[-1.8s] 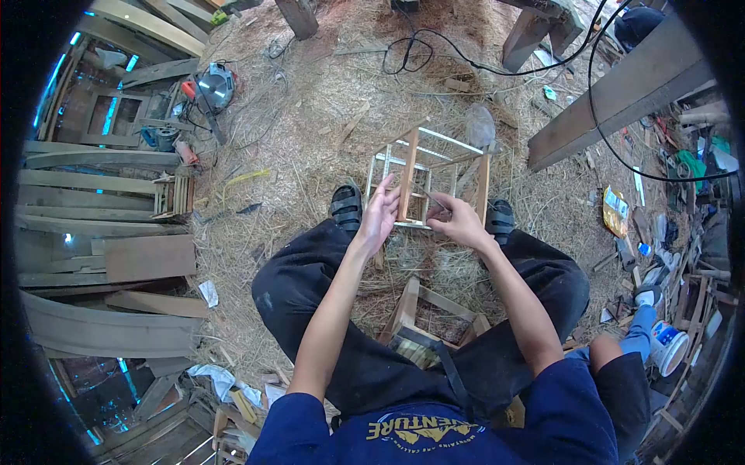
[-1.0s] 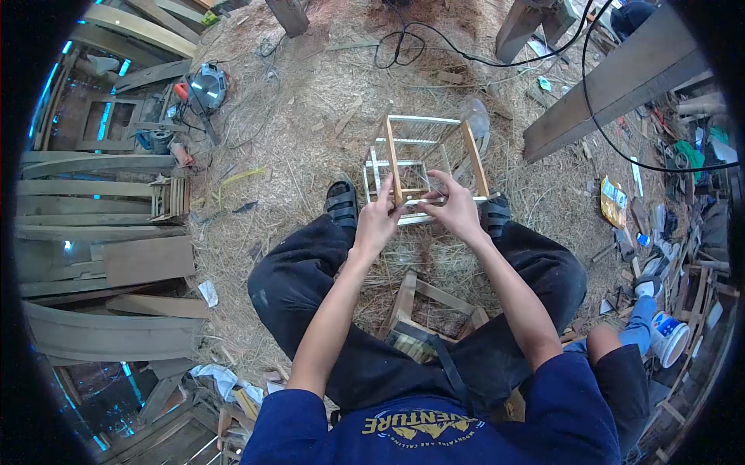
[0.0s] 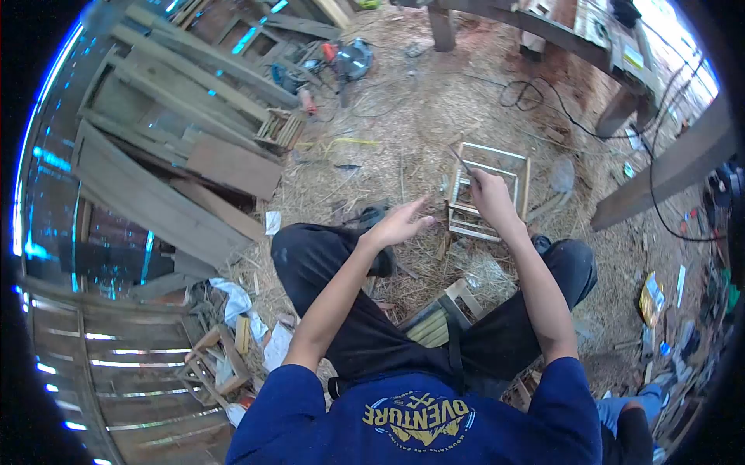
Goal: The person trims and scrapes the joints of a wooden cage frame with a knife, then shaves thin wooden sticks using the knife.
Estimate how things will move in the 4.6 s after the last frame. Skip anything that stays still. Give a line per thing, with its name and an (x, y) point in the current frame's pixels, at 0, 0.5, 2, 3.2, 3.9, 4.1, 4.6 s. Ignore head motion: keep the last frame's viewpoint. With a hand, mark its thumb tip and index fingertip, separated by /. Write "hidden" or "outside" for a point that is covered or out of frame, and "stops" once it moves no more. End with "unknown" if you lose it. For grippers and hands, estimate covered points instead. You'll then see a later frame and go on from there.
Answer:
knife with dark handle: (464, 166) (389, 229) (360, 240) (468, 155) (517, 158) (523, 165) (564, 163)
long thin wooden stick: hidden (330, 232) (319, 217) (455, 123) (511, 128) (522, 142) (512, 116)
left hand: (432, 220)/(423, 196) (344, 257)/(346, 252) (344, 238)/(348, 236) (455, 178)/(464, 182) (509, 173)/(513, 174) (512, 180)/(516, 181) (491, 152)/(500, 155)
right hand: (473, 179)/(469, 170) (390, 236)/(390, 222) (356, 243)/(358, 250) (460, 171)/(461, 173) (515, 168)/(518, 172) (518, 177)/(521, 182) (556, 170)/(563, 172)

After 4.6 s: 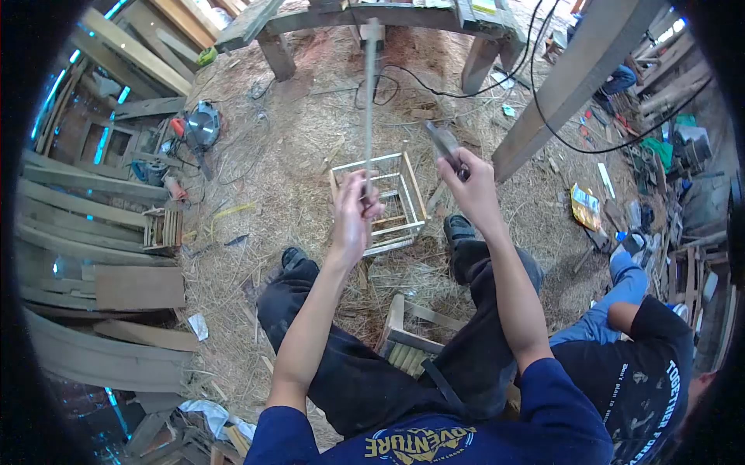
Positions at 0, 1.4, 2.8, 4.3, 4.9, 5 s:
knife with dark handle: (447, 151) (394, 206) (387, 208) (414, 173) (394, 214) (394, 212)
long thin wooden stick: (369, 128) (416, 136) (408, 148) (408, 205) (378, 179) (374, 178)
left hand: (361, 178)/(373, 176) (391, 208)/(395, 185) (383, 199)/(389, 205) (405, 202)/(420, 205) (374, 182)/(379, 177) (377, 185)/(379, 177)
right hand: (441, 163)/(449, 161) (398, 219)/(408, 192) (389, 217)/(400, 200) (401, 183)/(411, 201) (388, 229)/(394, 220) (389, 227)/(394, 216)

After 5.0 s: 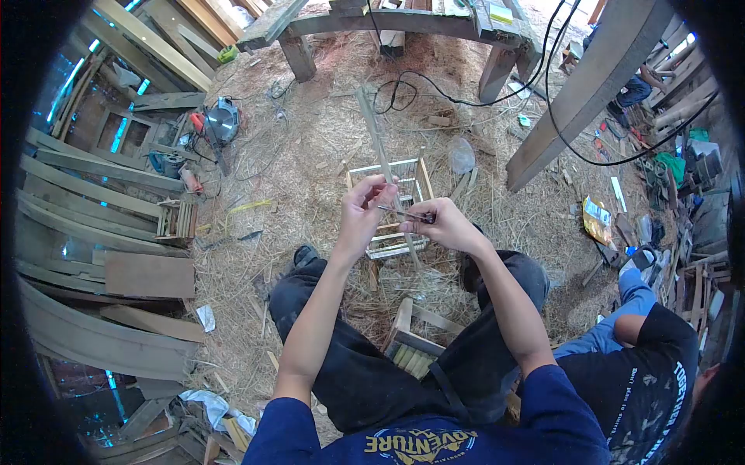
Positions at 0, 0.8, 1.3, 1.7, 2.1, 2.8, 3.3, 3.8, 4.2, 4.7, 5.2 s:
knife with dark handle: (407, 214) (454, 196) (509, 194) (474, 179) (469, 174) (447, 164) (451, 155) (436, 153) (437, 162) (433, 166) (452, 154)
long thin wooden stick: (390, 180) (421, 204) (431, 204) (429, 243) (419, 224) (388, 240) (403, 249) (375, 240) (376, 255) (377, 250) (373, 245)
left hand: (393, 187)/(395, 180) (400, 210)/(407, 199) (412, 217)/(416, 208) (433, 232)/(435, 223) (420, 223)/(421, 217) (408, 210)/(406, 214) (407, 197)/(417, 210) (390, 194)/(397, 210) (398, 210)/(403, 228) (394, 210)/(399, 228) (392, 202)/(399, 216)
right hand: (402, 228)/(407, 218) (414, 209)/(414, 199) (462, 193)/(455, 184) (448, 189)/(444, 194) (442, 180)/(445, 189) (425, 168)/(427, 172) (418, 158)/(420, 158) (417, 153)/(410, 155) (423, 176)/(419, 172) (425, 182)/(419, 185) (435, 159)/(430, 162)

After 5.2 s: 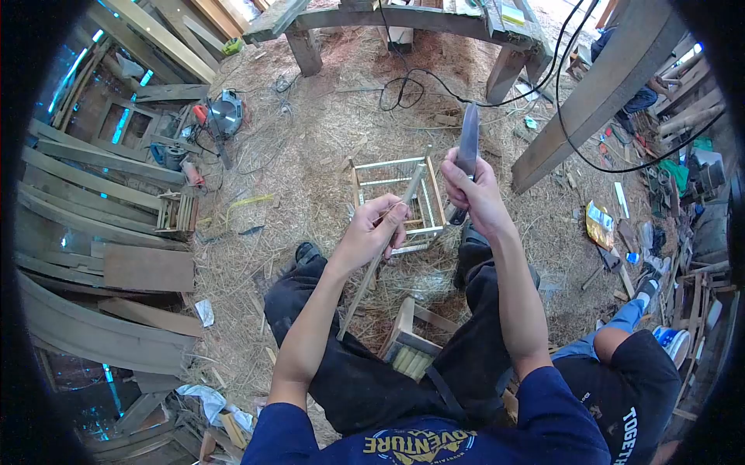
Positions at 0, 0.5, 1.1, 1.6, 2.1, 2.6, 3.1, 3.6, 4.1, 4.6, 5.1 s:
knife with dark handle: (466, 157) (450, 161) (447, 158) (454, 158) (455, 160) (439, 154) (431, 180) (427, 174) (455, 152) (433, 165) (435, 182)
long thin wooden stick: (382, 248) (389, 254) (380, 246) (391, 244) (389, 247) (384, 250) (369, 250) (382, 259) (403, 232) (414, 194) (392, 169)
left hand: (403, 204)/(409, 217) (414, 211)/(419, 224) (401, 206)/(404, 211) (413, 210)/(414, 209) (412, 194)/(417, 198) (407, 197)/(413, 201) (365, 170)/(380, 180) (399, 191)/(410, 191) (407, 207)/(421, 196) (409, 206)/(414, 200) (389, 200)/(390, 191)
right hand: (449, 161)/(443, 164) (439, 169)/(433, 171) (424, 169)/(421, 170) (431, 170)/(432, 170) (426, 173)/(427, 172) (418, 168)/(421, 173) (408, 185)/(414, 192) (408, 192)/(414, 192) (439, 162)/(436, 169) (421, 176)/(423, 182) (420, 185)/(422, 176)

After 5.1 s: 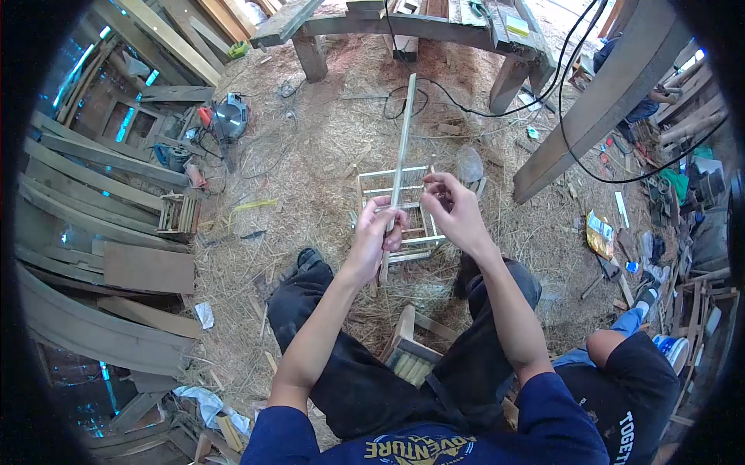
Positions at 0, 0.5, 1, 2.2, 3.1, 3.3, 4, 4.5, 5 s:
knife with dark handle: (440, 192) (406, 183) (386, 206) (399, 221) (401, 230) (397, 226) (446, 179) (435, 187) (427, 187)
long thin wooden stick: (398, 178) (390, 174) (410, 172) (412, 185) (413, 191) (406, 186) (407, 201) (394, 207) (392, 201)
left hand: (395, 209)/(396, 200) (382, 198)/(390, 197) (393, 211)/(400, 212) (396, 225)/(394, 238) (391, 229)/(396, 239) (390, 229)/(397, 242) (396, 235)/(405, 252) (390, 204)/(401, 216) (388, 196)/(395, 207)
right hand: (426, 194)/(427, 185) (424, 201)/(424, 187) (408, 216)/(416, 212) (423, 229)/(431, 223) (411, 256)/(416, 234) (418, 231)/(415, 223) (457, 193)/(460, 190) (455, 205)/(458, 201) (438, 204)/(443, 202)

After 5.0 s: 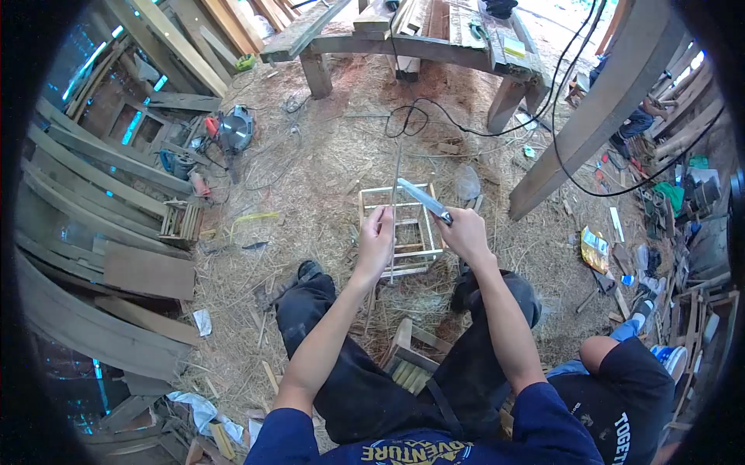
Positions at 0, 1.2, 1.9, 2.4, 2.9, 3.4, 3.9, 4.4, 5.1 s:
knife with dark handle: (426, 201) (418, 213) (514, 167) (434, 196) (473, 192) (457, 191) (420, 211) (428, 215) (447, 204)
long thin wooden stick: (393, 213) (393, 210) (396, 277) (393, 236) (422, 234) (413, 237) (382, 223) (406, 234) (423, 223)
left hand: (390, 208)/(396, 219) (387, 210)/(396, 222) (409, 273)/(409, 281) (396, 223)/(407, 228) (428, 234)/(430, 223) (420, 232)/(426, 227) (382, 217)/(391, 217) (409, 234)/(413, 235) (415, 238)/(417, 226)
right hand: (435, 217)/(441, 216) (435, 221)/(441, 219) (514, 195)/(517, 192) (429, 209)/(432, 207) (452, 192)/(453, 195) (448, 202)/(449, 199) (430, 229)/(437, 209) (415, 216)/(420, 211) (430, 197)/(441, 212)

